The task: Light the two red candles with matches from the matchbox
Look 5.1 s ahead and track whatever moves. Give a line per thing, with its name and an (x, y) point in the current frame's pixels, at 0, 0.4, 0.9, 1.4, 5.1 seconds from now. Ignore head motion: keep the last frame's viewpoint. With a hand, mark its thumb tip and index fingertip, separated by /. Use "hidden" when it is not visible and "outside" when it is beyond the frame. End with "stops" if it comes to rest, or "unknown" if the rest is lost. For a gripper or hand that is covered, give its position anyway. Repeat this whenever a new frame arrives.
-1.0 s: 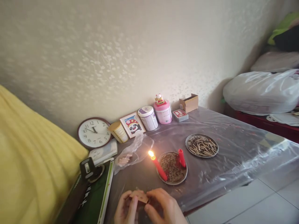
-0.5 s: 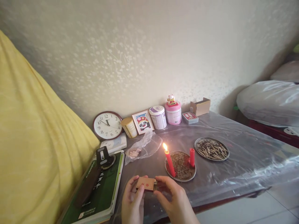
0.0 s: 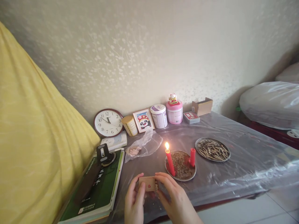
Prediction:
left hand: (143, 182)/(142, 175) (143, 181)/(146, 176) (146, 181)/(149, 183) (149, 182)/(152, 184) unknown
right hand: (162, 191)/(153, 180) (160, 193)/(153, 182) (161, 189)/(155, 183) (165, 187)/(161, 191) (156, 183)/(154, 185)

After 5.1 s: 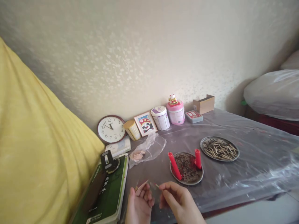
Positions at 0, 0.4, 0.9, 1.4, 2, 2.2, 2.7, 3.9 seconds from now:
small brown matchbox: hidden (144, 187) (150, 187) (153, 188) (127, 185) (128, 185) (130, 184) (130, 185)
wooden match: (158, 187) (161, 183) (156, 189) (156, 191) (163, 177) stops
right hand: (160, 189)/(158, 191) (162, 183)/(159, 183) (162, 189)/(157, 191) (162, 196)/(157, 195) (167, 176)/(166, 181) (168, 175)/(168, 184) (169, 175)/(168, 184) (169, 175)/(166, 179)

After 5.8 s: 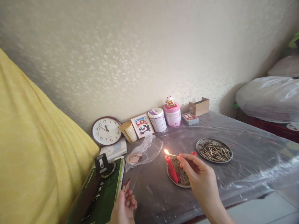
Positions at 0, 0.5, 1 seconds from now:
right hand: (180, 158)/(179, 157) (181, 159)/(179, 158) (186, 156)/(184, 157)

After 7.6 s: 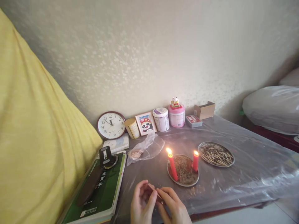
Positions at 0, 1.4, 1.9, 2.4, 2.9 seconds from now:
small brown matchbox: (155, 192) (149, 200) (148, 196) (150, 197) (145, 194)
left hand: (155, 190)/(149, 183) (147, 185)/(152, 192) (148, 185)/(151, 190) (151, 186)/(153, 195) (146, 183)/(147, 190)
right hand: (160, 203)/(154, 190) (154, 200)/(156, 206) (161, 194)/(160, 192) (165, 200)/(161, 203) (167, 190)/(165, 196)

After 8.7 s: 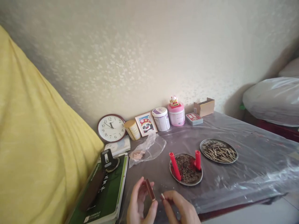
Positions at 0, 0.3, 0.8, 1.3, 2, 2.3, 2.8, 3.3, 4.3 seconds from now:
small brown matchbox: (150, 190) (153, 194) (159, 195) (159, 194) (156, 190) (154, 189) (153, 189) (155, 189) (156, 190)
wooden match: (163, 196) (167, 188) (167, 188) (167, 185) (175, 178) (174, 179) (171, 183) (165, 188) (164, 191)
left hand: (153, 197)/(143, 180) (154, 198)/(145, 180) (158, 203)/(157, 185) (158, 203)/(158, 186) (155, 198)/(154, 183) (150, 195)/(154, 183) (149, 195)/(155, 183) (152, 195)/(157, 183) (154, 198)/(157, 185)
right hand: (164, 200)/(162, 202) (167, 193)/(166, 196) (166, 191)/(163, 197) (166, 189)/(164, 195) (172, 179)/(173, 183) (173, 178)/(173, 180) (173, 178)/(172, 182) (170, 185)/(169, 187) (169, 192)/(168, 196)

